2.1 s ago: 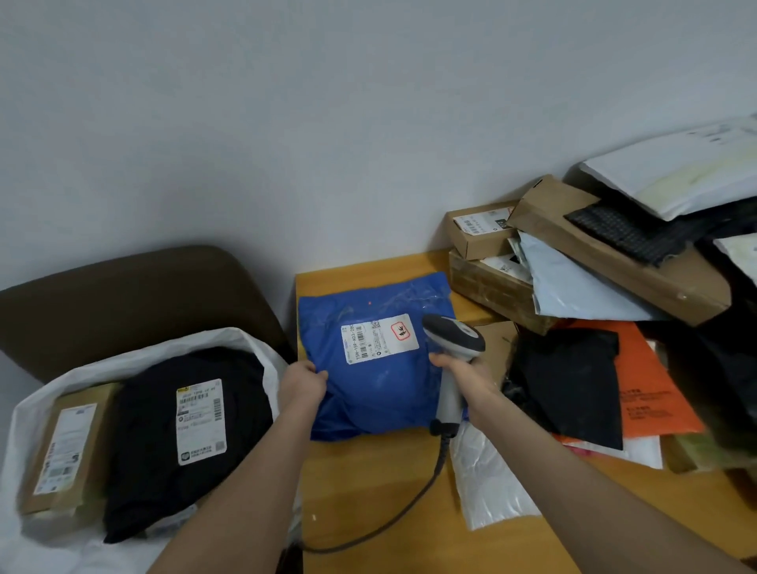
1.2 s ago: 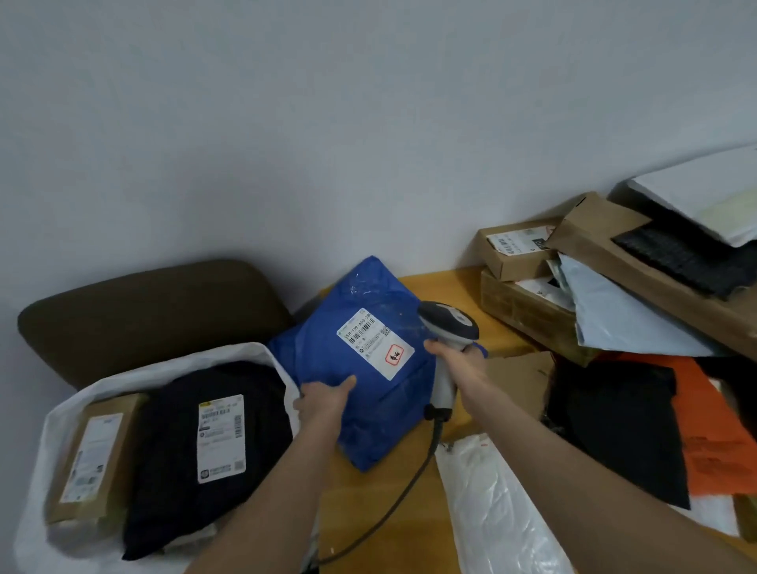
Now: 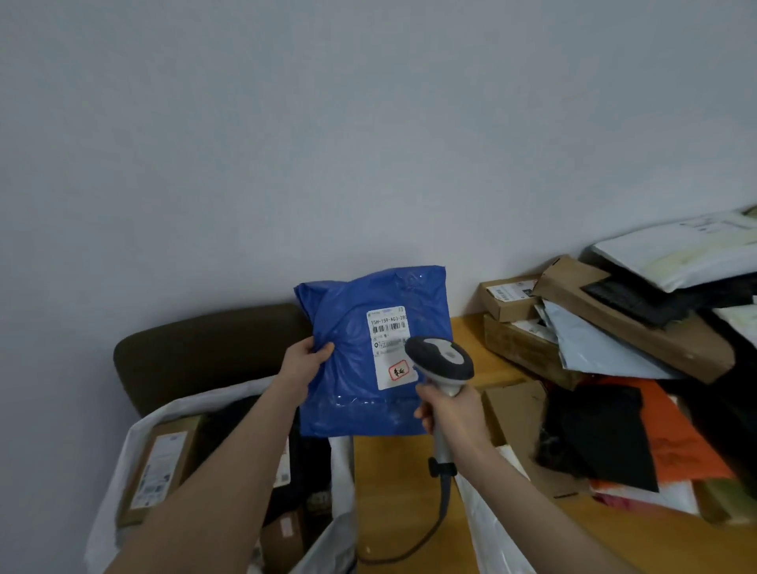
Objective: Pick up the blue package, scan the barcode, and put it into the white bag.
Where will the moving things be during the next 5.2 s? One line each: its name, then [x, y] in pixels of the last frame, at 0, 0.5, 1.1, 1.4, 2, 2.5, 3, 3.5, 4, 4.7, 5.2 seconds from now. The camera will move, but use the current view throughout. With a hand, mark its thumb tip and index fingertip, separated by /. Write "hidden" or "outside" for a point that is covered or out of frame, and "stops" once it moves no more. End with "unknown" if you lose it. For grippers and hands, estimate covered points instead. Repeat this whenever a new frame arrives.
blue plastic package: [375, 353] [387, 390] [390, 412] [383, 419] [383, 419] [363, 421] [201, 495] [233, 448] [218, 457] [212, 461] [212, 476]
handheld barcode scanner: [440, 376] [457, 421] [471, 448] [469, 455] [473, 456] [441, 447] [319, 406] [289, 425] [234, 432] [224, 431] [237, 477]
left hand: [336, 343]/[328, 338] [338, 376]/[329, 365] [335, 393]/[324, 379] [324, 402]/[313, 386] [326, 401]/[317, 385] [302, 409]/[296, 394] [157, 473]/[152, 470] [208, 443]/[198, 435] [185, 398]/[183, 382] [130, 474]/[70, 496] [111, 552]/[122, 554]
right hand: [420, 391]/[420, 396] [433, 439]/[434, 444] [447, 471]/[448, 477] [442, 481]/[444, 484] [447, 483]/[446, 480] [411, 471]/[413, 474] [301, 424]/[299, 427] [271, 444]/[279, 434] [219, 452]/[236, 443] [215, 449]/[230, 429] [236, 506]/[241, 496]

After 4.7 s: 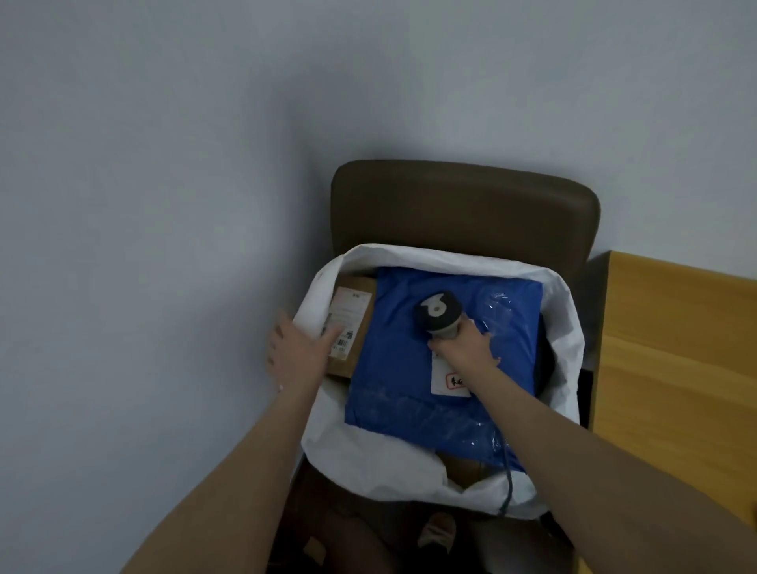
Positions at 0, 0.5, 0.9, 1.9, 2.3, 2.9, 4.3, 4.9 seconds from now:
blue plastic package: [447, 361] [467, 398] stops
handheld barcode scanner: [441, 320] [466, 389] [546, 449] [633, 474] [633, 440] [699, 412] [619, 385] [543, 384]
large white woven bag: [435, 385] [425, 385] [428, 395] [436, 418] [427, 419] [445, 420] [425, 401] [428, 414]
left hand: [341, 324]/[282, 317] [318, 392]/[322, 394] [359, 429]/[328, 432] [507, 453]/[499, 461] [529, 529]/[495, 425] [563, 386]/[549, 397] [395, 274]/[366, 224] [320, 340]/[324, 345]
right hand: [432, 338]/[444, 319] [459, 420]/[465, 412] [523, 482]/[531, 460] [588, 472]/[597, 467] [579, 454]/[593, 442] [653, 423]/[674, 423] [591, 413]/[598, 410] [523, 410]/[540, 402]

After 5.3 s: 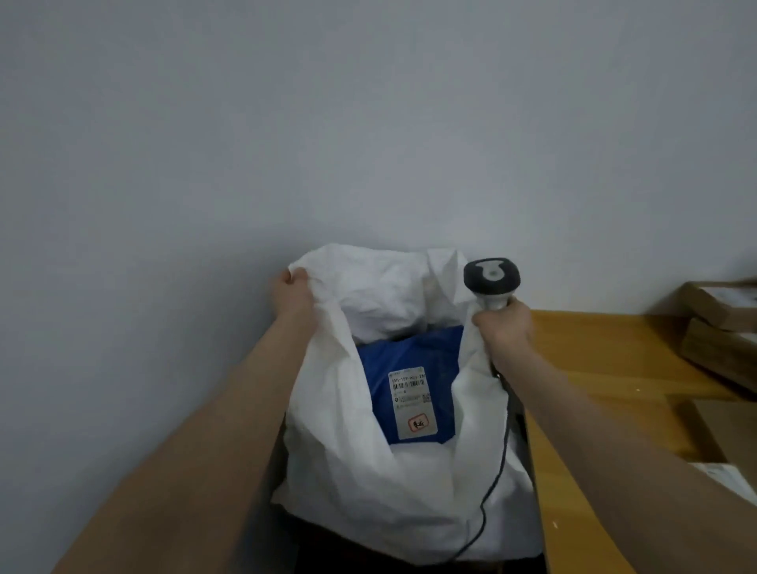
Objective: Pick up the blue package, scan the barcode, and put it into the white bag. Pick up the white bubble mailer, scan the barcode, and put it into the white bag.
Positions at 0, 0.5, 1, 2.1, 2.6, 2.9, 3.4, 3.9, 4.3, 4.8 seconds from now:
handheld barcode scanner: [492, 290] [519, 256] [492, 317] [517, 296] [475, 353] [509, 358] [671, 459] outside outside outside
large white woven bag: [405, 408] [397, 391] [393, 411] [399, 407] [400, 415] [396, 414] [379, 411] [404, 403] stops
white bubble mailer: [727, 480] [727, 480] [727, 480] [727, 480] [727, 480] [727, 480] [727, 480] [727, 480] [737, 535] [726, 486]
left hand: [297, 273]/[303, 274] [258, 245]/[268, 255] [281, 336]/[272, 345] [308, 322]/[303, 283] [357, 401]/[354, 386] [389, 392]/[384, 375] [535, 401]/[538, 378] [728, 485]/[698, 453] [739, 529]/[691, 491] [736, 487]/[706, 489]
right hand: [482, 317]/[486, 307] [509, 281]/[511, 275] [483, 338]/[486, 336] [495, 309]/[515, 315] [465, 375]/[473, 369] [488, 374]/[497, 379] [631, 467]/[638, 480] outside outside outside

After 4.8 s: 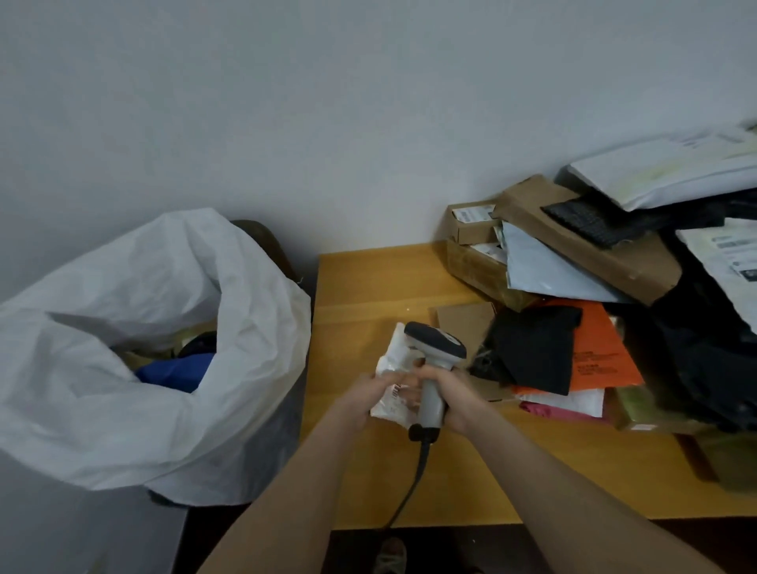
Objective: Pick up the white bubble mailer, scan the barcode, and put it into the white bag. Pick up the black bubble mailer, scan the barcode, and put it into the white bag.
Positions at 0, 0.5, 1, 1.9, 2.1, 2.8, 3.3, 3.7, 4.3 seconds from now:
handheld barcode scanner: [434, 357] [462, 302] [457, 329] [460, 346] [454, 334] [283, 255] [308, 262] [386, 254] [668, 238]
white bubble mailer: [399, 376] [401, 302] [398, 267] [398, 265] [388, 261] [133, 280] [218, 321] [208, 319] [208, 319]
left hand: [405, 375]/[401, 382] [375, 312]/[378, 310] [374, 286]/[369, 280] [373, 286]/[370, 279] [363, 282]/[362, 275] [99, 297]/[108, 297] [190, 304]/[192, 300] [273, 219]/[274, 202] [545, 229]/[532, 211]
right hand: [407, 381]/[405, 379] [428, 323]/[438, 317] [429, 348]/[430, 355] [434, 372]/[433, 382] [427, 361]/[427, 368] [272, 278]/[269, 284] [297, 282]/[291, 286] [369, 269]/[365, 275] [639, 251]/[632, 261]

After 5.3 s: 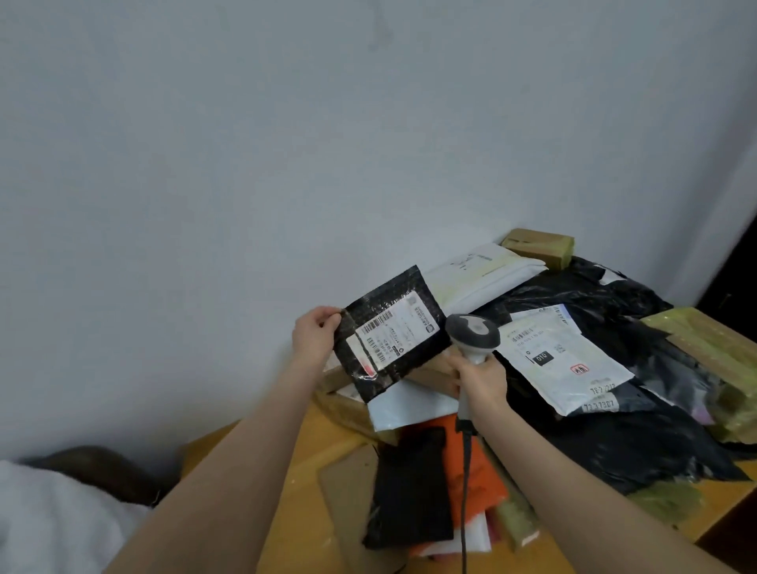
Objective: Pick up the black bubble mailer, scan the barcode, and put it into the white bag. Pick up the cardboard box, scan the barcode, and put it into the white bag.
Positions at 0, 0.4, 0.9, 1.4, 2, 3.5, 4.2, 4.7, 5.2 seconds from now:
handheld barcode scanner: [472, 344] [406, 374] [327, 424] [269, 494] [258, 492] [200, 452] [491, 345] [479, 356] [406, 358]
black bubble mailer: [389, 333] [320, 390] [256, 414] [236, 413] [223, 412] outside stops
flat brown cardboard box: [432, 374] [432, 374] [432, 374] [432, 374] [432, 374] [432, 374] [419, 355] [395, 368] [297, 351]
left hand: [334, 316]/[345, 311] [256, 383]/[263, 377] [211, 437]/[212, 432] [191, 445]/[188, 440] [177, 446]/[175, 441] [69, 469]/[66, 445] [385, 346]/[350, 332] [324, 347]/[315, 360] [216, 339]/[199, 328]
right hand: [440, 352]/[452, 357] [375, 388]/[388, 392] [299, 447]/[311, 446] [248, 535]/[247, 542] [241, 533]/[239, 540] [185, 483]/[181, 487] [473, 357]/[482, 358] [459, 366]/[471, 368] [381, 371]/[392, 370]

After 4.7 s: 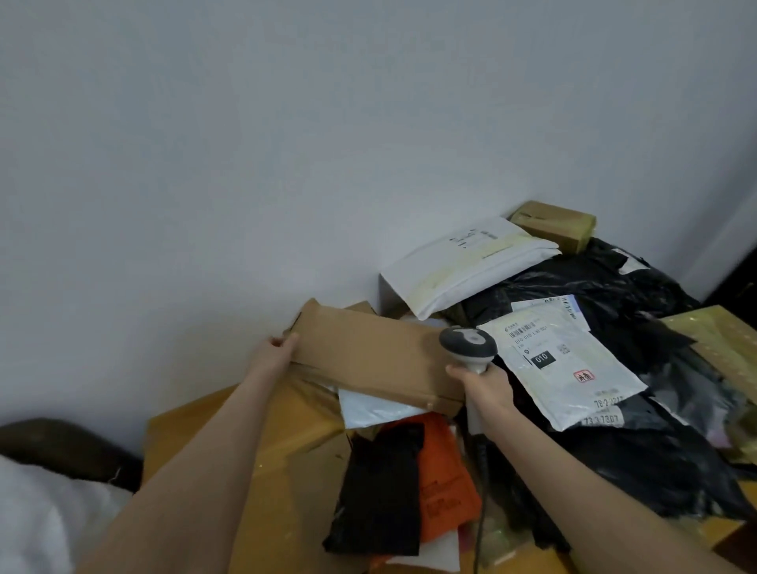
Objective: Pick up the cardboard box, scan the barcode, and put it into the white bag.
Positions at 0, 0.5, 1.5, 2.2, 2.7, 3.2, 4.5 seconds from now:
handheld barcode scanner: [470, 355] [383, 356] [370, 390] [378, 447] [433, 410] [376, 395] [163, 538]
flat brown cardboard box: [376, 356] [261, 337] [315, 442] [307, 469] [343, 465] [346, 458] [194, 469]
left hand: [295, 332]/[286, 343] [153, 325]/[138, 309] [229, 435]/[257, 456] [307, 541]/[319, 534] [325, 432]/[307, 395] [323, 477]/[326, 482] [114, 493]/[104, 481]
right hand: [445, 365]/[459, 366] [352, 370]/[366, 367] [345, 360]/[340, 383] [349, 426]/[353, 440] [398, 401]/[414, 404] [353, 414]/[374, 406] outside

